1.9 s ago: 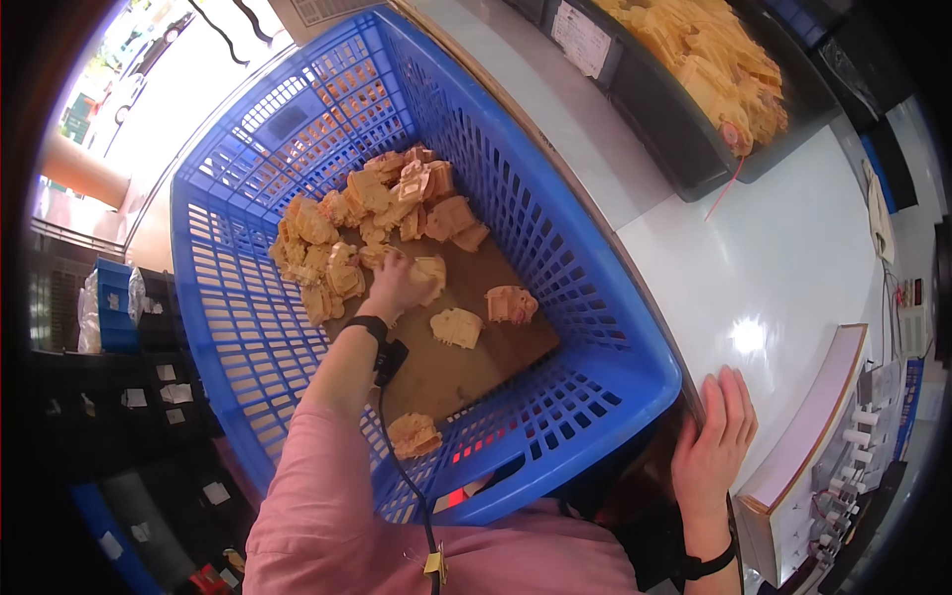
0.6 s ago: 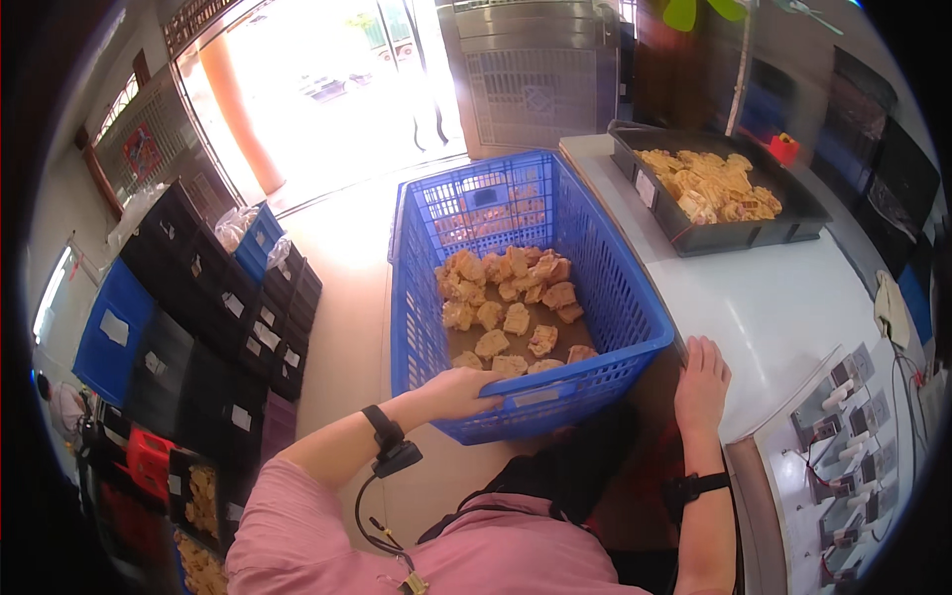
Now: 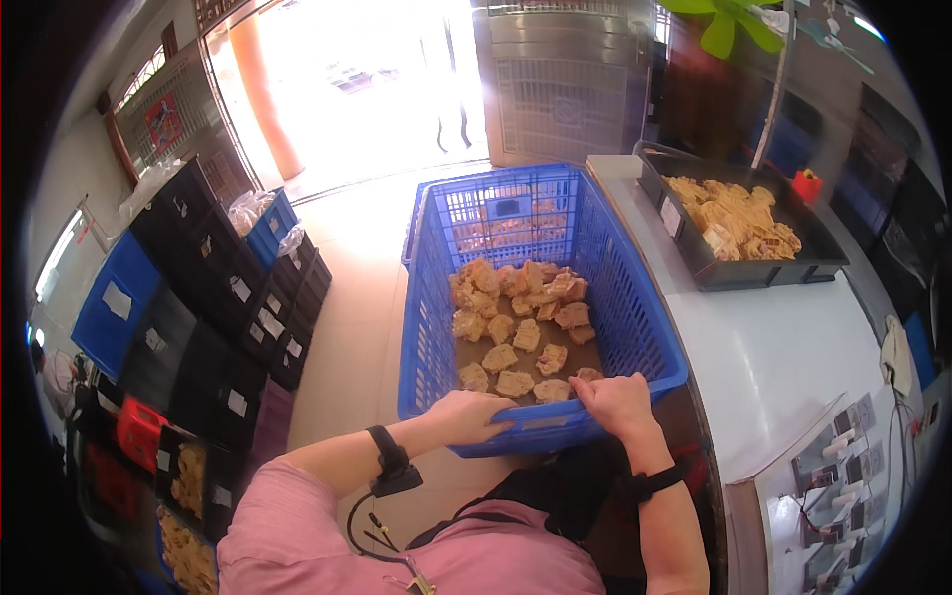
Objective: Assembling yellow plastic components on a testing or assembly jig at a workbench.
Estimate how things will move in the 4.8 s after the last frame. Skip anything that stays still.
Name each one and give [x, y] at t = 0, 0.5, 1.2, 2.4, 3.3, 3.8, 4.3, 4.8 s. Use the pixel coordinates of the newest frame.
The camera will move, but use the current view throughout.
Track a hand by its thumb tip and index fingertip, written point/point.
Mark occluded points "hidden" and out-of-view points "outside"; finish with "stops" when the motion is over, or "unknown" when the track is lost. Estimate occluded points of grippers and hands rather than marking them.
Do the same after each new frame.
left hand: [510, 428]/[513, 410] [516, 467]/[523, 448] [510, 423]/[514, 407] [510, 428]/[517, 402] [406, 363]/[406, 333] [411, 326]/[408, 303] [416, 337]/[417, 325] [404, 378]/[407, 356]
right hand: [576, 381]/[595, 404] [583, 422]/[599, 439] [587, 381]/[599, 398] [585, 383]/[595, 399] [605, 418]/[606, 396] [648, 333]/[660, 327] [637, 335]/[643, 329] [643, 357]/[654, 342]

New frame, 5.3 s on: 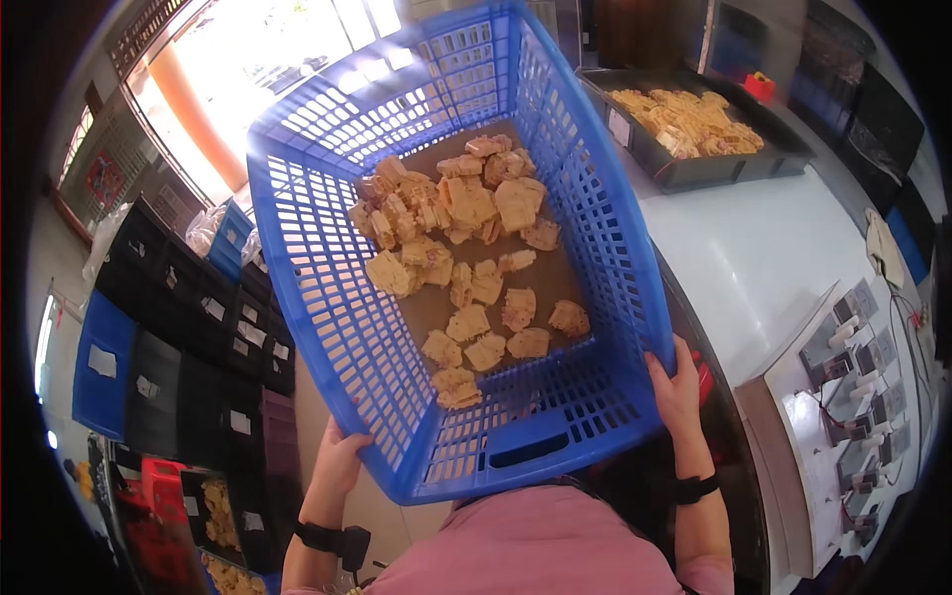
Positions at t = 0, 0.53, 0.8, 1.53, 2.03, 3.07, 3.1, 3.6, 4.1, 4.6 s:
large blue plastic basket: [469, 260] [470, 272] [487, 267] [485, 255] [491, 261] [508, 248] stops
left hand: [367, 440]/[355, 400] [369, 439]/[359, 400] [370, 394]/[369, 358] [375, 303]/[380, 293] [378, 339]/[385, 340] [516, 221]/[505, 179] [533, 214]/[524, 177] [542, 240]/[524, 221] [509, 222]/[497, 214] [519, 318]/[537, 304]
right hand: [649, 353]/[655, 331] [649, 344]/[656, 321] [650, 314]/[662, 292] [639, 282]/[645, 261] [701, 326]/[704, 306] [724, 440]/[727, 430] [724, 445]/[728, 435] [699, 475]/[703, 465] [716, 481]/[717, 474] [743, 477]/[738, 474]

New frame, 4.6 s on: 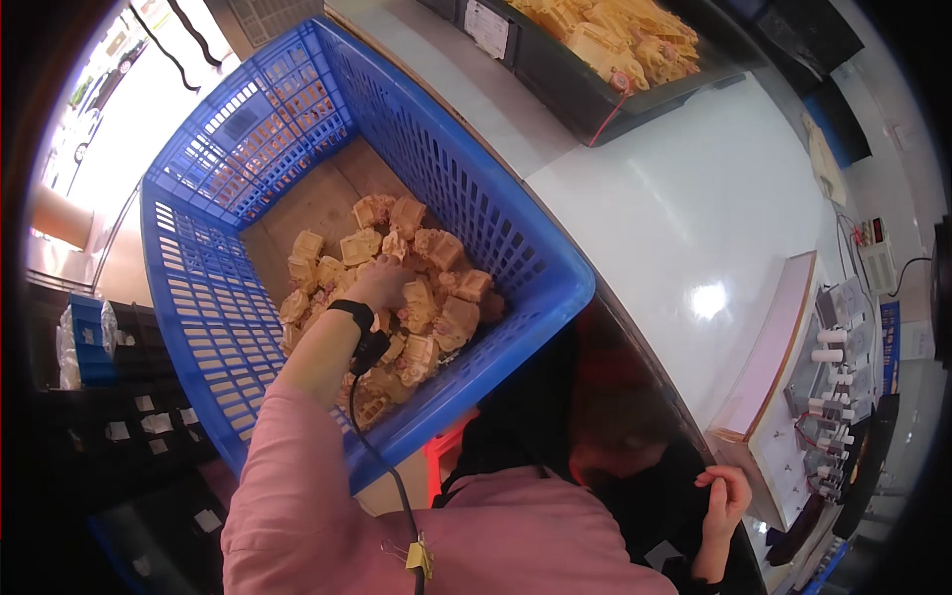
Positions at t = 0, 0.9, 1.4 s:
handful of yellow plastic components: [394, 260] [342, 226] [802, 328]
left hand: [396, 307]/[412, 278] [329, 231]/[342, 201] [819, 318]/[814, 296]
right hand: [715, 479]/[709, 471] [694, 463]/[691, 453] [687, 461]/[688, 451]

